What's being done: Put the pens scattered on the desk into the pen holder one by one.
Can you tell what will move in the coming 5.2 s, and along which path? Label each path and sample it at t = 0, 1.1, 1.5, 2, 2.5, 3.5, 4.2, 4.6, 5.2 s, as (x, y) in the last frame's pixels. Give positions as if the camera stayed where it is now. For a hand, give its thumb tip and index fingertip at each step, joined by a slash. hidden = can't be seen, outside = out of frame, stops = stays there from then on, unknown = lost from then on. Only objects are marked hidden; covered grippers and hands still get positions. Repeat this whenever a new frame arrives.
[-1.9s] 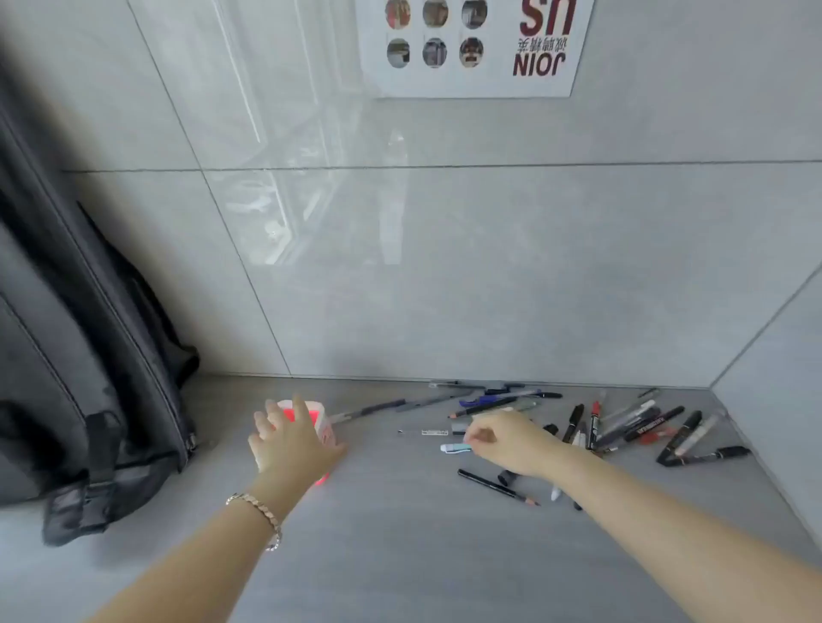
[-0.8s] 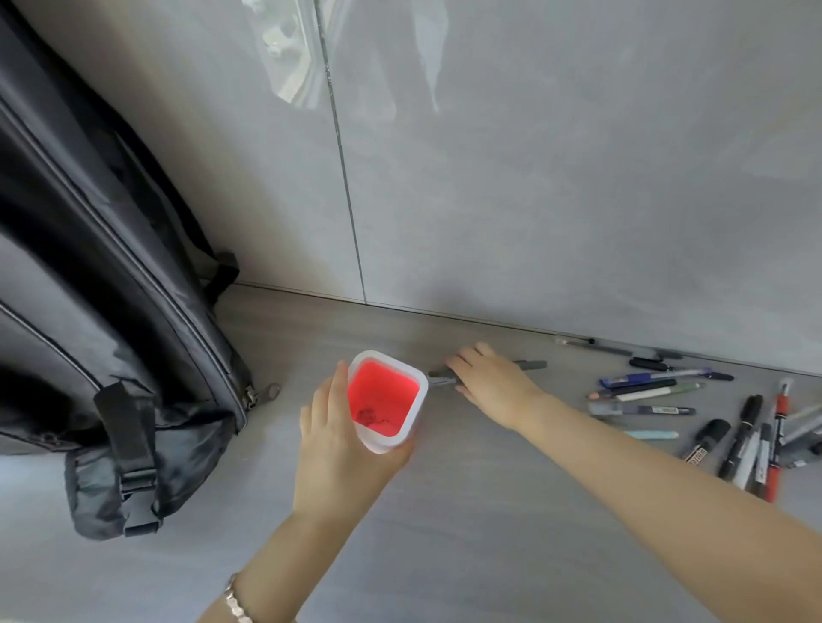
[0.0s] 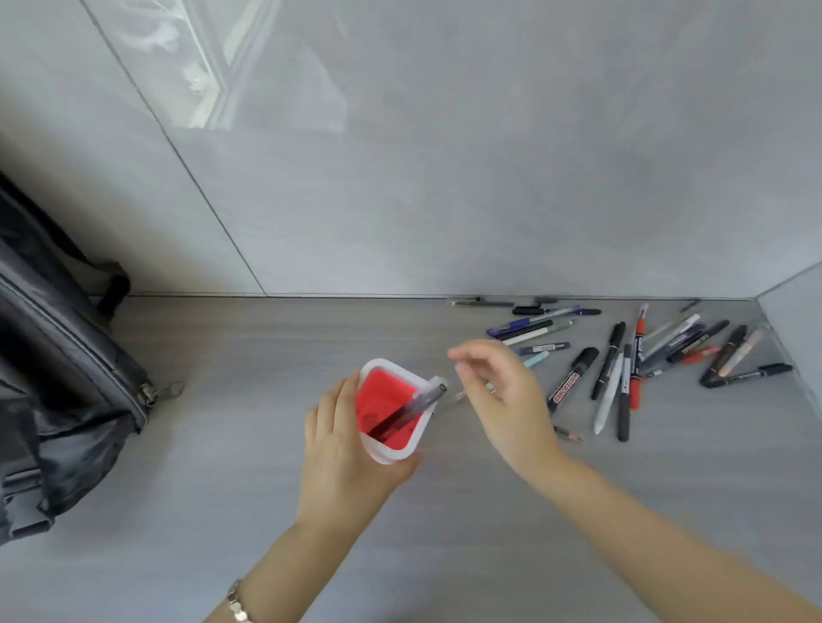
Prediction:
white and pink pen holder: (392, 412) (369, 425) (398, 427) (483, 433) (694, 461) (691, 429) (579, 431) (589, 428) (595, 426)
light blue pen and clear pen bunch: (532, 361) (446, 396) (520, 326) (606, 419) stops
thick black marker and pencil bunch: (572, 379) (572, 379) (572, 379) (572, 379) (572, 379) (518, 409) (559, 395) (608, 407) (608, 407)
left hand: (419, 455)/(367, 370) (408, 456)/(343, 387) (432, 464)/(369, 390) (510, 477)/(457, 382) (576, 420)/(573, 386) (528, 398)/(516, 386) (554, 409)/(602, 381) (560, 348)/(567, 337) (503, 367)/(501, 348)
right hand: (457, 367)/(442, 356) (446, 401)/(447, 388) (511, 314)/(498, 318) (550, 440)/(571, 369) (648, 495)/(745, 430) (662, 478)/(721, 394) (541, 471)/(577, 396) (571, 478)/(599, 407) (572, 474)/(612, 394)

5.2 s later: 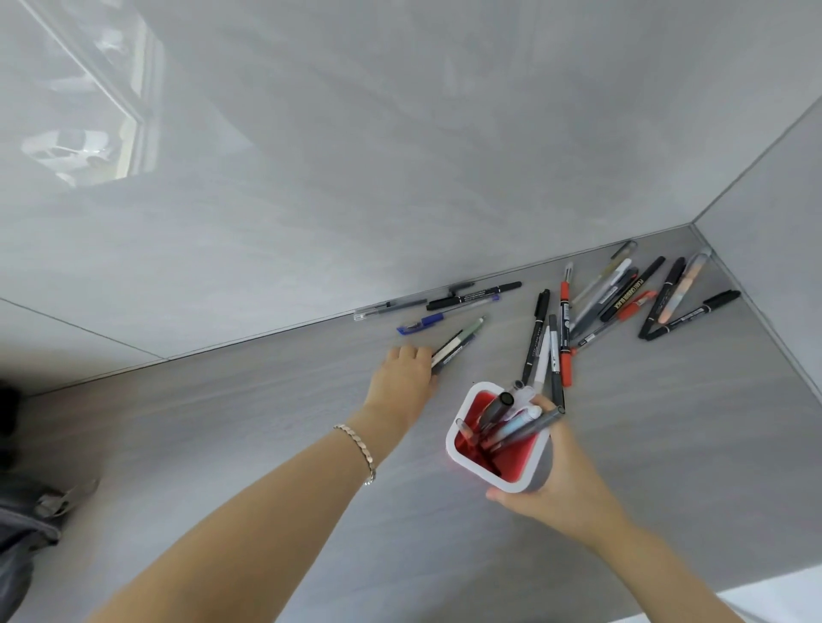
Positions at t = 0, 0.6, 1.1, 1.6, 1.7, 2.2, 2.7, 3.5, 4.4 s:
white and pink pen holder: (497, 439) (493, 441) (506, 460) (495, 443) (496, 444) (496, 444) (505, 445) (494, 441) (493, 443)
white-green pen and gel pen bunch: (455, 347) (399, 390) (488, 430) (485, 441) (485, 441) (485, 441) (485, 441) hidden hidden
black pencil: (444, 346) (429, 454) (429, 454) (429, 454) (430, 456) (423, 428) (483, 454) hidden hidden
blue pen and black marker bunch: (460, 304) (460, 304) (460, 304) (460, 304) (460, 304) (460, 304) (460, 304) (473, 314) (388, 450)
left hand: (424, 374)/(422, 352) (385, 413)/(404, 409) (485, 416)/(483, 397) (421, 435)/(407, 412) (431, 467)/(413, 444) (401, 410)/(405, 414) (482, 418)/(483, 389) (453, 331)/(447, 315) (375, 475)/(359, 485)

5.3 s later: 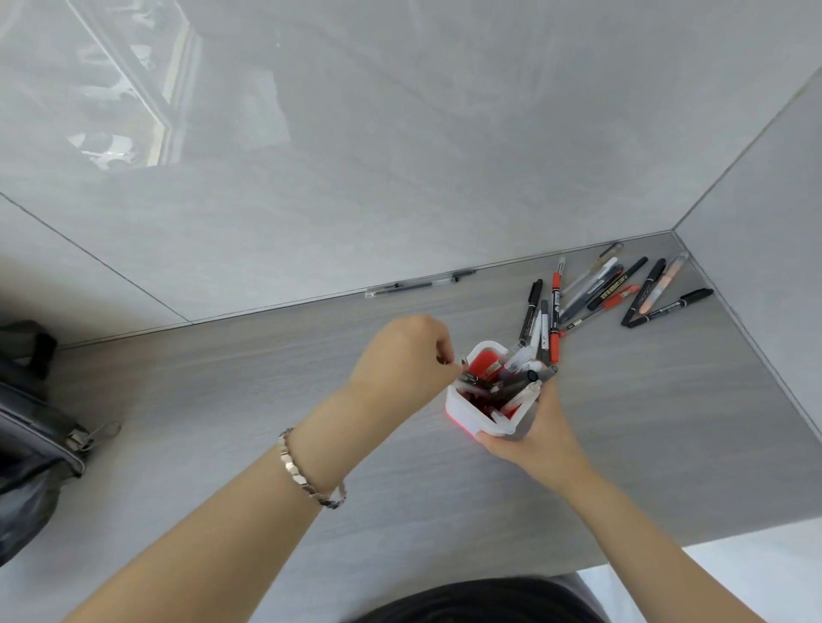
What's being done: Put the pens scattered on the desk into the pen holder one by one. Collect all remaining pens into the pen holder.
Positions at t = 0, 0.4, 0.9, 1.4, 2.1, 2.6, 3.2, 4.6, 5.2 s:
white and pink pen holder: (492, 394) (505, 395) (493, 394) (492, 394) (492, 393) (482, 387) (484, 398) (408, 390) (413, 405)
pair of clear black gel pens: (420, 283) (420, 283) (420, 283) (427, 290) (434, 331) (431, 352) (546, 359) hidden hidden
red marker and grey pen bunch: (552, 320) (552, 320) (552, 320) (552, 320) (552, 320) (552, 320) (552, 320) (548, 319) (532, 336)
left hand: (450, 356)/(445, 360) (494, 365)/(494, 369) (461, 309)/(462, 295) (404, 308)/(401, 288) (409, 346)/(399, 332) (421, 371)/(429, 396) (483, 438)/(442, 338) (436, 419)/(395, 362) (433, 442)/(378, 356)
right hand: (477, 437)/(504, 371) (478, 437)/(502, 376) (480, 434)/(497, 374) (466, 455)/(469, 396) (482, 433)/(498, 377) (491, 395)/(509, 316) (515, 364)/(513, 370) (547, 343)/(555, 344) (536, 343)/(540, 369)

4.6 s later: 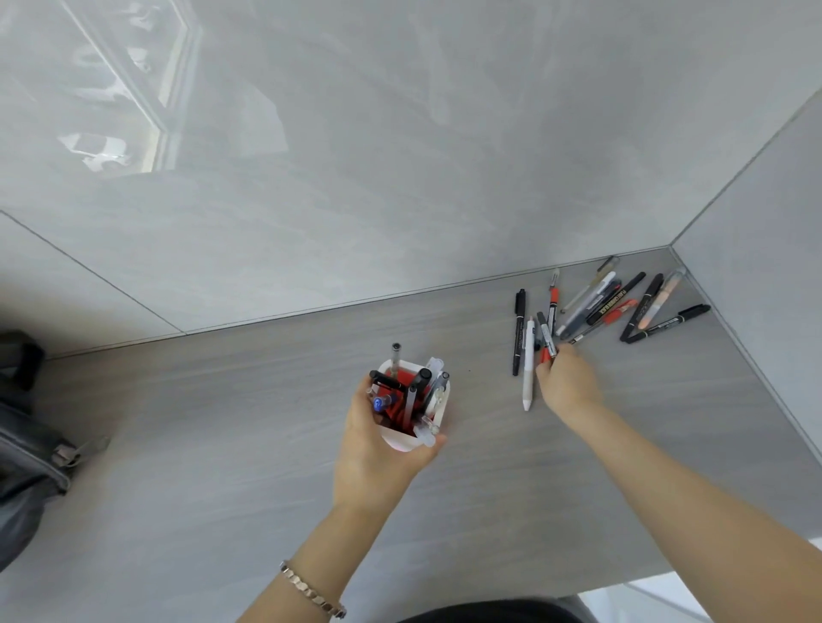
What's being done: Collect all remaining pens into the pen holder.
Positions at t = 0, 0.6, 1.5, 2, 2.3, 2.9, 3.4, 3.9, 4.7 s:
white and pink pen holder: (408, 407) (413, 424) (404, 423) (419, 423) (420, 423) (419, 437) (419, 437) (419, 437) (411, 411)
red marker and grey pen bunch: (548, 334) (541, 357) (429, 414) stops
black twin-tip marker: (518, 333) (518, 333) (518, 333) (518, 333) (506, 327) (480, 355) (372, 386) (408, 415) hidden
white pen: (528, 365) (528, 365) (528, 365) (528, 365) (526, 339) (482, 395) (495, 388) (460, 400) (431, 424)
clear pen with black tip: hidden (524, 317) (524, 317) (524, 317) (524, 317) (524, 317) (524, 317) (524, 317) (519, 301)
left hand: (436, 438)/(395, 379) (434, 462)/(377, 372) (434, 465)/(400, 383) (445, 473)/(402, 376) (432, 466)/(398, 376) (412, 335)/(396, 306) (374, 325)/(378, 305) (423, 427)/(408, 370) (439, 468)/(421, 377)
right hand: (546, 358)/(555, 358) (541, 364)/(543, 389) (385, 436)/(399, 361) (499, 368)/(531, 342) (528, 363)/(541, 349) (492, 413)/(479, 410) (505, 377)/(488, 377) (454, 402)/(471, 353) (513, 316)/(512, 301)

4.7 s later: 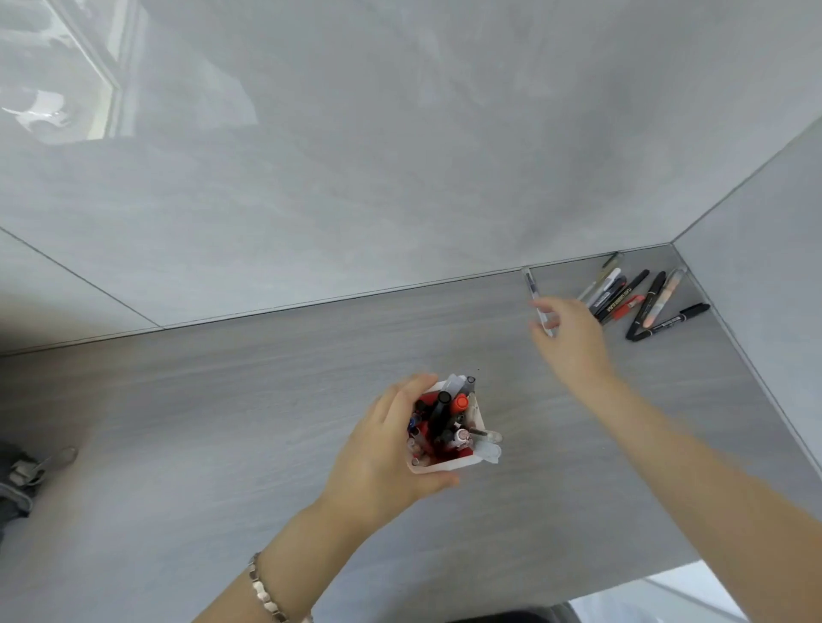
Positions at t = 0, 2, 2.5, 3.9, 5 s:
white and pink pen holder: (446, 428) (581, 392) (612, 394) (577, 386) (579, 386)
peach pen and black marker bunch: (668, 310) (668, 310) (687, 326) (609, 370) (591, 390)
left hand: (467, 482)/(453, 389) (585, 413)/(544, 319) (599, 421)/(584, 330) (590, 423)/(551, 336) (591, 422)/(554, 340)
right hand: (530, 316)/(528, 300) (679, 300)/(692, 301) (670, 318)/(675, 321) (594, 370)/(598, 319) (619, 286)/(609, 271)

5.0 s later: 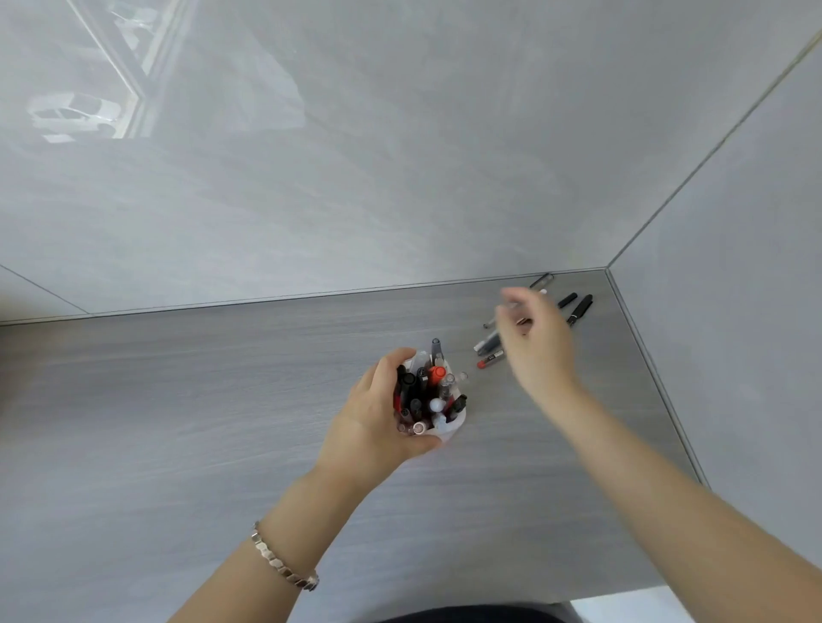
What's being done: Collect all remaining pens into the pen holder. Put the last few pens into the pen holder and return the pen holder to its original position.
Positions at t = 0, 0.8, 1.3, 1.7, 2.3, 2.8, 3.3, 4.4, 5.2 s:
white and pink pen holder: (430, 401) (430, 398) (430, 400) (427, 400) (441, 401) (434, 408) (430, 407) (430, 412) (440, 425)
red gel pen: (496, 357) (518, 343) (528, 343) (466, 364) (456, 401) stops
black twin-tip marker: (577, 312) (555, 348) (565, 354) (489, 369) (576, 377) (546, 337) (445, 393) hidden hidden
grey gel pen: (495, 343) (495, 343) (495, 343) (495, 343) (495, 343) (495, 343) (495, 343) (551, 354) (444, 388)
black pen with gold lettering: (563, 303) (563, 303) (563, 303) (563, 303) (563, 303) (563, 303) (563, 303) (591, 325) (556, 354)
left hand: (443, 439)/(417, 353) (443, 441)/(417, 354) (443, 442)/(417, 353) (442, 445)/(415, 355) (468, 433)/(464, 331) (460, 410)/(448, 382) (449, 425)/(433, 384) (441, 421)/(430, 379) (458, 408)/(467, 347)
right hand: (498, 305)/(498, 290) (527, 333)/(531, 336) (526, 326)/(524, 336) (452, 377)/(470, 324) (573, 329)/(551, 318) (567, 317)/(595, 293) (466, 398)/(441, 379) (572, 312)/(583, 296) (536, 339)/(535, 329)

